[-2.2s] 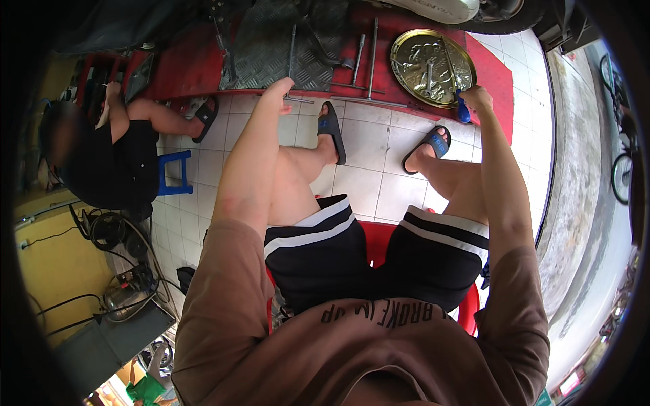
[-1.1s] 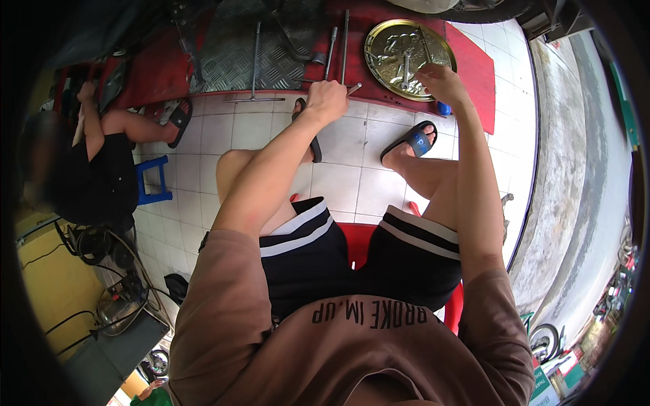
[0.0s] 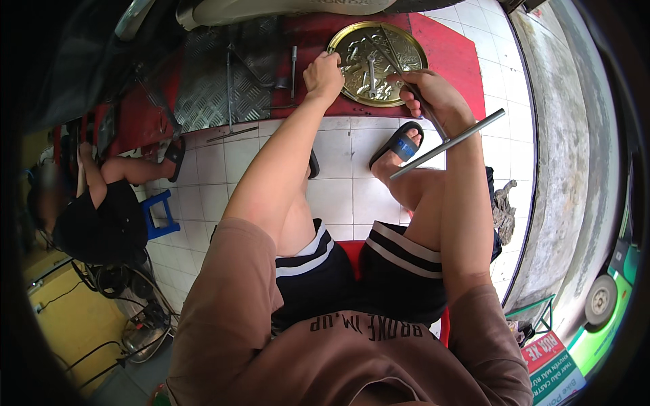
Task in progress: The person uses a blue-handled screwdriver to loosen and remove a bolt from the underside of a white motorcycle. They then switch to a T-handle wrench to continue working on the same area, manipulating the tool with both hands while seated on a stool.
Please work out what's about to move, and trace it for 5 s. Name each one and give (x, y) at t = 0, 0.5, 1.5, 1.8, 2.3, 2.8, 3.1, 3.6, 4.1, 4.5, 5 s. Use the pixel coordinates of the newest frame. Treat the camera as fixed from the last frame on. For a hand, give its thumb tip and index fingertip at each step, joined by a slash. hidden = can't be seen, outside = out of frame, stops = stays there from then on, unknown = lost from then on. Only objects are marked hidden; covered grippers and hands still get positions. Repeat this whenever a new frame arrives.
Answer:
long steel T-handle socket wrench: (416, 95) (392, 104) (328, 102) (326, 105) (311, 65) (325, 27) (321, 19) (306, 22) (239, 62) (196, 93) (178, 90)
small steel bolt: hidden (322, 52) (230, 74) (221, 61) (184, 17) hidden hidden hidden hidden hidden hidden
left hand: (337, 71)/(338, 67) (323, 53)/(322, 51) (226, 76)/(230, 66) (236, 70)/(237, 58) (212, 24)/(197, 15) (220, 11)/(199, 1) (221, 8)/outside (201, 11)/(208, 0) (172, 178)/(187, 164) (154, 171)/(158, 165) (202, 193)/(188, 162)
right hand: (403, 77)/(391, 82) (391, 92)/(380, 98) (308, 126)/(293, 109) (303, 124)/(293, 107) (258, 91)/(256, 71) (234, 64)/(232, 48) (227, 59)/(222, 51) (196, 64)/(189, 62) (191, 51)/(178, 54) (176, 145)/(180, 149) (164, 148)/(167, 154)

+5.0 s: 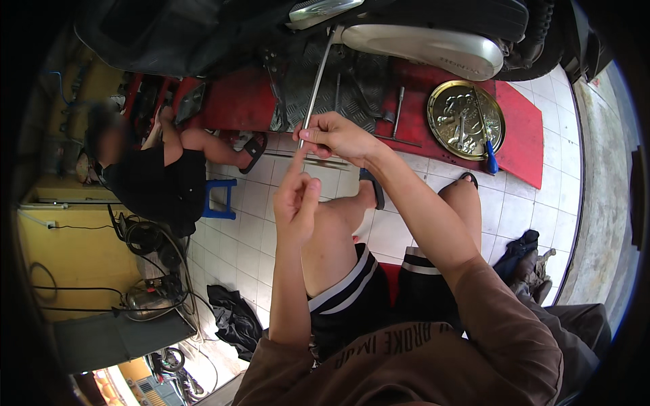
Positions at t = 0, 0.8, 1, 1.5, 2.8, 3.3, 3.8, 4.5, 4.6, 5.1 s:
long steel T-handle socket wrench: (315, 91) (317, 92) (316, 92) (316, 90) (324, 91) (312, 92) (329, 96) (320, 90) (319, 90) (309, 95)
left hand: (323, 183)/(314, 154) (331, 193)/(311, 153) (328, 195)/(311, 159) (319, 165)/(288, 136) (351, 193)/(321, 147) (326, 153)/(316, 146) (305, 166)/(341, 168) (301, 156)/(319, 150) (300, 155)/(316, 149) (290, 150)/(305, 146)
right hand: (298, 134)/(294, 140) (300, 116)/(311, 129) (302, 111)/(310, 123) (307, 109)/(308, 119) (318, 96)/(310, 103) (311, 99)/(303, 102) (331, 88)/(322, 107) (319, 83)/(309, 100) (315, 86)/(308, 102) (297, 108)/(297, 122)

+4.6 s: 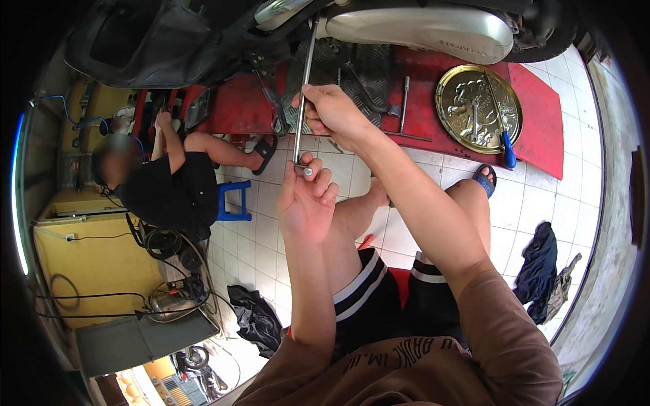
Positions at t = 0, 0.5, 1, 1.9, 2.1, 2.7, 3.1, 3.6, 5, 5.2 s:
long steel T-handle socket wrench: (304, 91) (295, 98) (339, 106) (482, 108) (491, 110) (468, 107) (459, 104) (445, 100) (403, 94) (407, 94)
small steel bolt: hidden hidden hidden hidden hidden (366, 90) (368, 92) (366, 76) (361, 12) (373, 4)
left hand: (288, 166)/(306, 158) (279, 160)/(297, 154) (352, 182)/(371, 199) (462, 126)/(456, 124) (458, 120)/(454, 118) (355, 86)/(360, 86) (356, 81)/(362, 82) (354, 67)/(358, 68) (380, 46)/(368, 23) (394, 35)/(380, 12)
right hand: (302, 87)/(296, 106) (283, 114)/(286, 128) (337, 141)/(345, 157) (496, 107)/(501, 120) (506, 112)/(510, 122) (491, 111)/(503, 115) (481, 105)/(495, 114) (476, 109)/(486, 125) (420, 134)/(416, 146) (416, 132)/(415, 145)

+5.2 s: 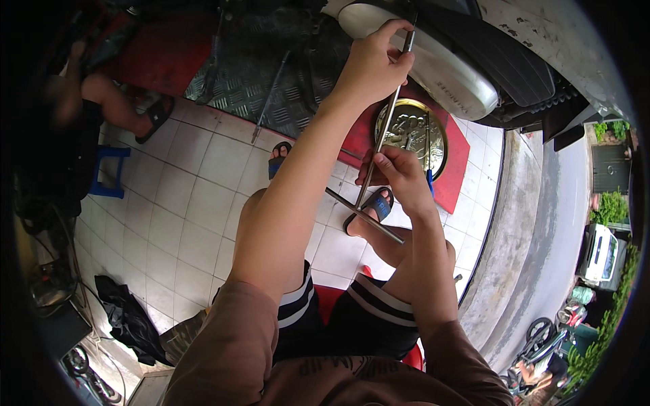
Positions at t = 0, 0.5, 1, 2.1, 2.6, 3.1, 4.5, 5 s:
long steel T-handle socket wrench: (388, 115) (399, 122) (395, 123) (360, 89) (339, 87) (340, 89) (362, 99) (364, 97)
left hand: (410, 57)/(411, 30) (415, 42)/(408, 21) (408, 28)/(399, 19) (321, 207)/(331, 157) (328, 235)/(315, 187) (317, 220)/(300, 158) (342, 240)/(313, 160) (359, 254)/(339, 179)
right hand: (376, 153)/(368, 165) (393, 147)/(384, 163) (394, 127)/(379, 145) (306, 140)/(292, 146) (304, 122)/(286, 128) (315, 111)/(300, 113) (368, 91)/(348, 89) (371, 87)/(353, 82)

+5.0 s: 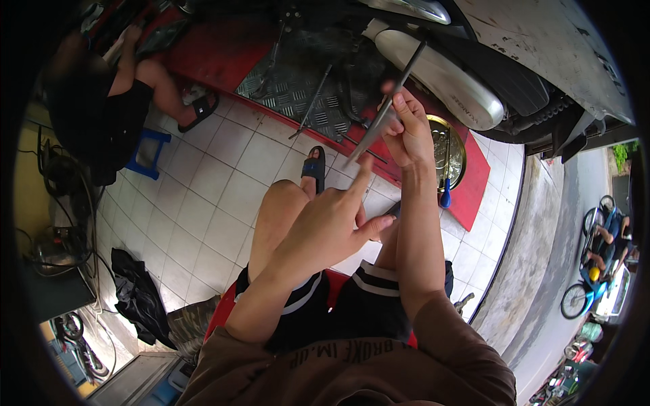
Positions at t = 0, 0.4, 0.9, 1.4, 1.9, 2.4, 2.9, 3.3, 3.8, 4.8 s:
long steel T-handle socket wrench: (391, 96) (391, 100) (392, 99) (397, 104) (394, 100) (396, 105) (363, 211) (456, 238) (411, 234) (413, 348)
left hand: (381, 213)/(371, 151) (384, 200)/(358, 143) (384, 163)/(351, 123) (396, 209)/(386, 167) (362, 150)/(348, 128) (348, 160)/(340, 155) (376, 285)/(378, 280) (407, 274)/(412, 267) (411, 228)/(417, 237) (250, 360)/(249, 353)
right hand: (397, 92)/(384, 88) (399, 92)/(386, 87) (399, 92)/(386, 86) (405, 96)/(393, 92) (402, 96)/(386, 97) (353, 159)/(344, 165) (366, 256)/(356, 260) (442, 288)/(435, 298) (389, 285)/(384, 289) (396, 391)/(388, 390)

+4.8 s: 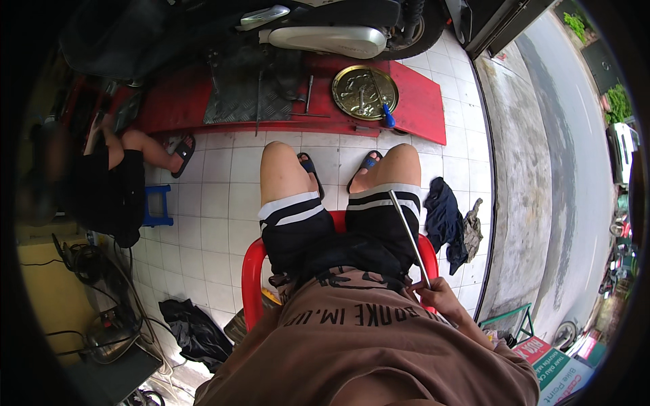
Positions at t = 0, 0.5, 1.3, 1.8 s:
long steel T-handle socket wrench: (413, 244) (417, 262) (403, 245) (388, 234)
left hand: (290, 315)/(288, 310) (295, 316)/(294, 310) (288, 292)/(288, 290) (316, 268)/(301, 266)
right hand: (419, 292)/(410, 293) (406, 296)/(408, 291) (406, 289)/(406, 293) (395, 276)/(407, 275)

